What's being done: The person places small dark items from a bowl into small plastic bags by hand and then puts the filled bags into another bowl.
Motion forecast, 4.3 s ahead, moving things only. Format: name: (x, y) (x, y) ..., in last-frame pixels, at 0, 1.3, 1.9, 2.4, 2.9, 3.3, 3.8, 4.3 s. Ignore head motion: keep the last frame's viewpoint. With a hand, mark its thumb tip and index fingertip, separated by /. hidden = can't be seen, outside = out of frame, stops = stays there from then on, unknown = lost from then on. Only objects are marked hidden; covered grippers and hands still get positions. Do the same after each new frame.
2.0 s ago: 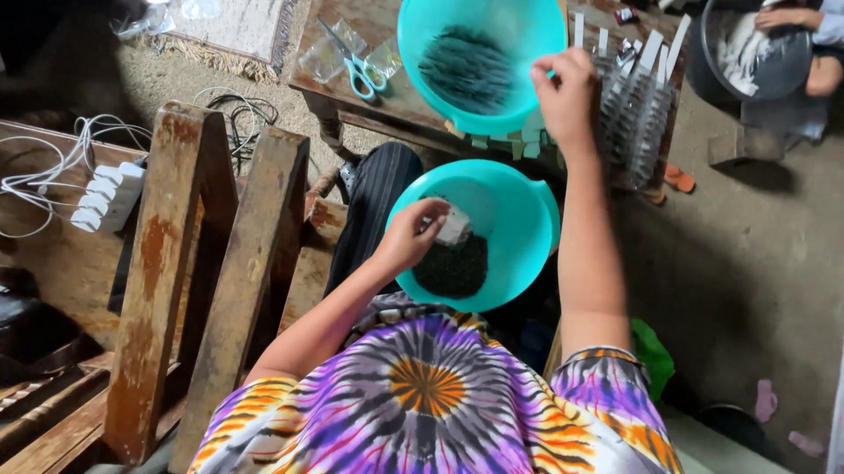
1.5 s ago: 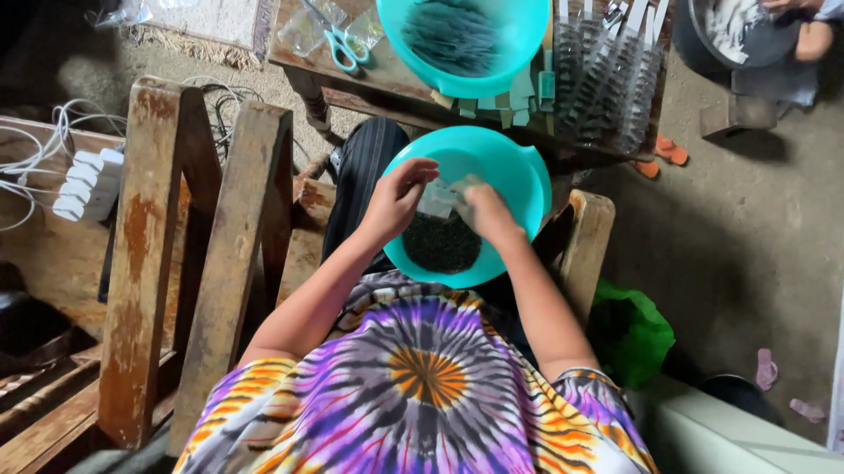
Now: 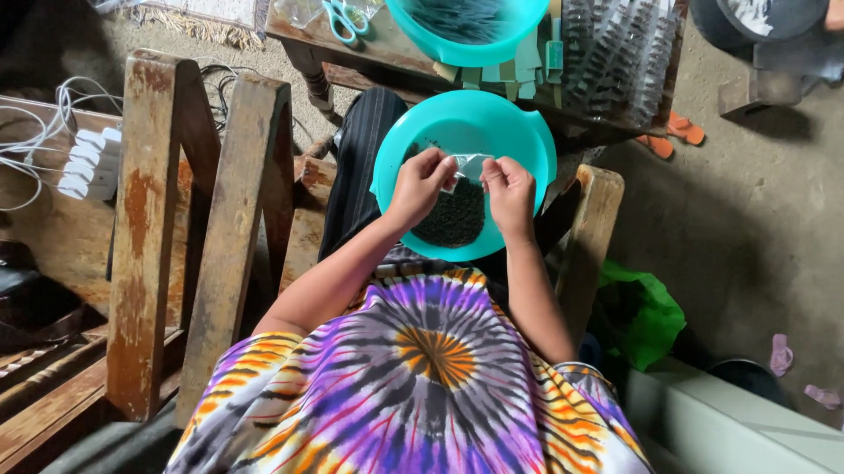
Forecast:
left hand: (453, 156)/(456, 171) (436, 167)/(438, 180) (437, 167)/(439, 175) (445, 176)/(448, 183) (435, 170)/(439, 176) (435, 172)/(439, 178) (440, 173)/(444, 176) (441, 175)/(449, 173)
right hand: (487, 157)/(483, 182) (451, 221)/(454, 213) (454, 216)/(460, 214) (487, 167)/(487, 163) (458, 217)/(462, 203) (477, 198)/(477, 196) (496, 162)/(485, 155) (459, 216)/(463, 211)

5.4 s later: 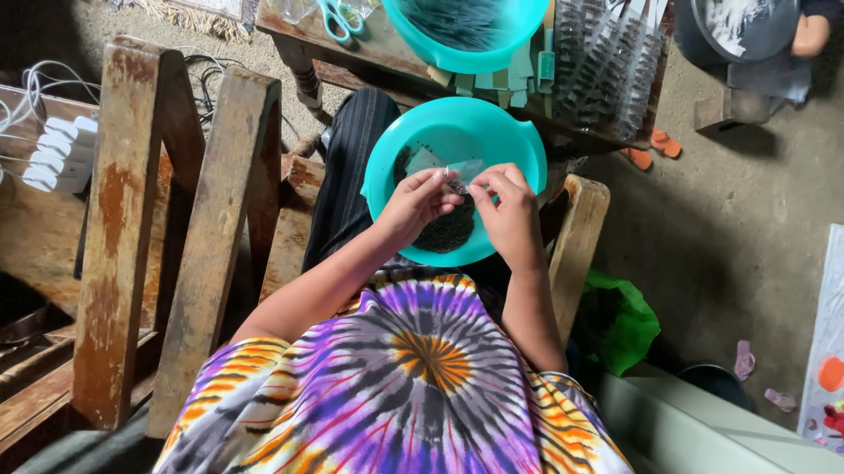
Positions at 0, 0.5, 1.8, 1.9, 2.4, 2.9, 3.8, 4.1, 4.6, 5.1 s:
small clear plastic bag: (463, 176) (465, 176) (471, 166) (470, 167) (470, 173) (469, 168) (470, 165) (473, 163) (462, 167) outside
left hand: (442, 175)/(454, 173) (444, 170)/(447, 172) (467, 177)/(467, 146) (469, 183)/(467, 144) (464, 186)/(470, 145) (462, 184)/(476, 137) (457, 179)/(474, 129) (458, 175)/(473, 122) (449, 174)/(465, 128) (443, 183)/(447, 142)
right hand: (471, 186)/(473, 187) (482, 182)/(482, 188) (477, 177)/(477, 183) (478, 178)/(479, 183) (471, 183)/(475, 190) (470, 180)/(473, 186) (472, 178)/(475, 182) (475, 173)/(476, 176) (469, 150)/(468, 146) outside

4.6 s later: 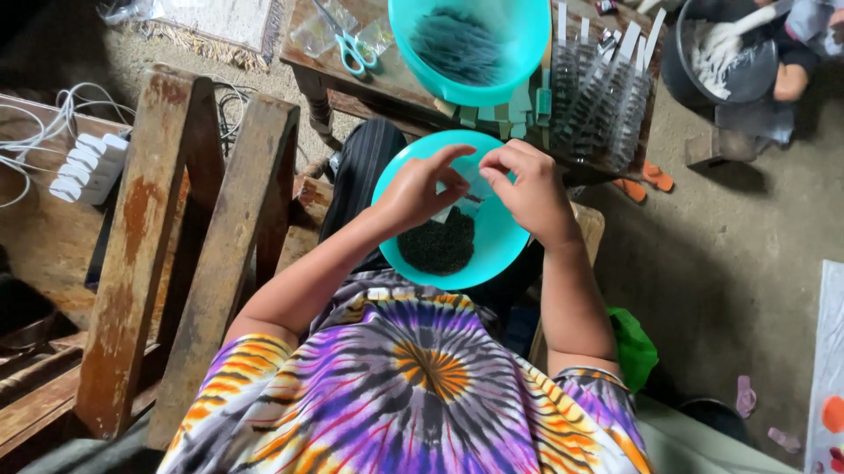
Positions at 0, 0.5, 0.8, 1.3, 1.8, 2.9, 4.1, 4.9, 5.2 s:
small clear plastic bag: (473, 184) (509, 6) outside (478, 9) hidden hidden hidden hidden hidden
small clear plastic bag: hidden hidden hidden hidden hidden (447, 187) (458, 184) (462, 205) (462, 203)
left hand: (461, 192)/(477, 149) (455, 199)/(460, 162) (453, 199)/(458, 170) (452, 192)/(456, 168) (418, 184)/(426, 156) (428, 190)/(434, 168) (441, 173)/(444, 187) (448, 196)/(449, 210) (448, 196)/(449, 206)
right hand: (481, 169)/(480, 165) outside outside (476, 2)/outside (507, 64)/(512, 72) (460, 185)/(458, 183) (440, 237)/(447, 234) (483, 206)/(482, 201) (484, 201)/(482, 194)

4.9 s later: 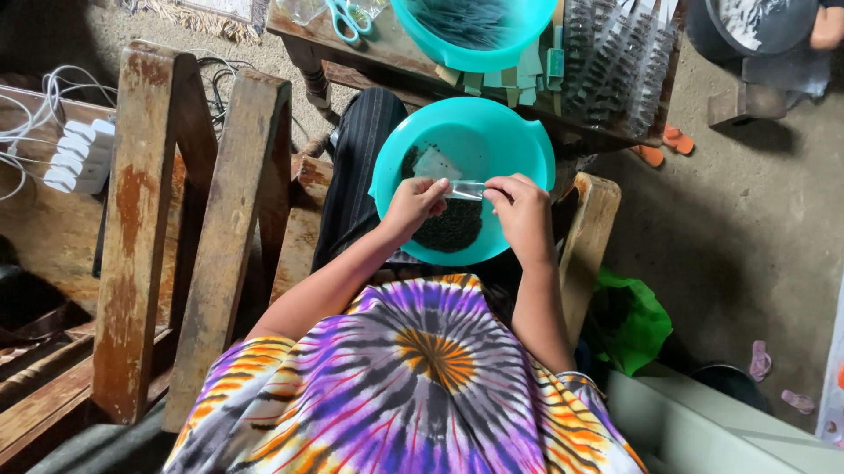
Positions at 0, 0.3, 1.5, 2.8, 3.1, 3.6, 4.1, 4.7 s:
left hand: (449, 180)/(452, 194) (449, 180)/(451, 190) (439, 175)/(444, 182) (441, 173)/(452, 168) (449, 181)/(459, 174) (464, 188)/(463, 182) (462, 187)/(463, 136) (456, 186)/(460, 139)
right hand: (486, 191)/(485, 186) (487, 187)/(484, 178) (490, 183)/(487, 179) (469, 187)/(487, 172) (475, 180)/(480, 176) (465, 182)/(477, 176) (466, 184)/(471, 187) (463, 184)/(465, 188)

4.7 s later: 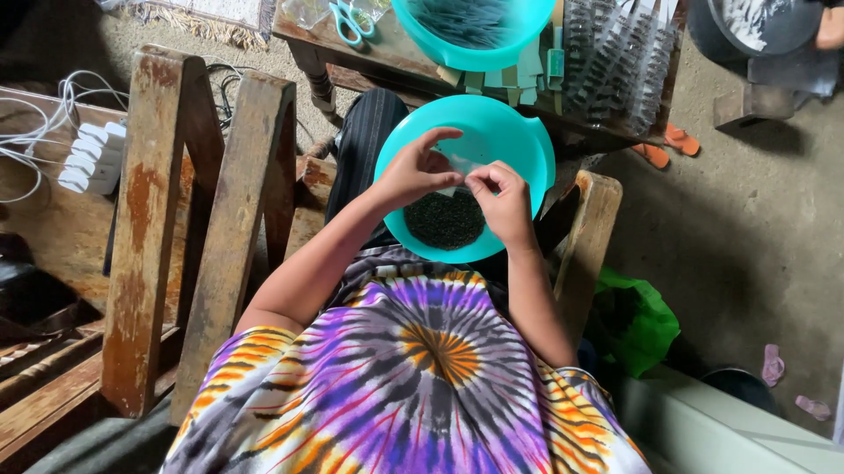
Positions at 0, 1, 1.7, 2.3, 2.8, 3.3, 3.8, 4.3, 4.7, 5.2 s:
small clear plastic bag: (464, 171) (457, 184) (456, 186) (452, 192) (467, 184) (469, 186) (469, 183) (474, 182) (465, 188) (476, 139)
left hand: (459, 181)/(463, 134) (448, 193)/(448, 152) (446, 194)/(450, 153) (446, 211)/(453, 173) (446, 182)/(450, 154) (459, 194)/(464, 186) (462, 189)/(467, 162) (460, 188)/(463, 183) (456, 202)/(459, 198) (442, 188)/(434, 150)
right hand: (466, 178)/(468, 182) (448, 200)/(454, 194) (450, 196)/(459, 198) (466, 188)/(463, 190) (468, 187)/(468, 185) (468, 191)/(470, 190) (475, 188)/(476, 188) (492, 179)/(493, 174) (463, 198)/(463, 183) (493, 127)/(495, 129)

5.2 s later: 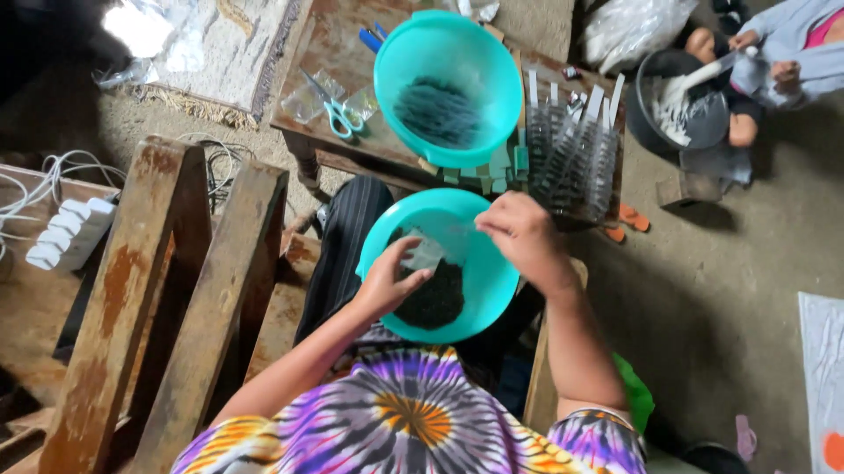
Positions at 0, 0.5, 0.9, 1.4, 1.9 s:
small clear plastic bag: (462, 234) (462, 59) (451, 71) hidden hidden
left hand: (428, 274)/(420, 238) (440, 301)/(440, 270) (441, 297)/(442, 273) (442, 297)/(444, 276) (436, 297)/(444, 298)
right hand: (476, 225)/(478, 226) (471, 53)/(470, 53) (457, 67)/(458, 70) (426, 74)/(420, 83) (442, 87)/(439, 68)

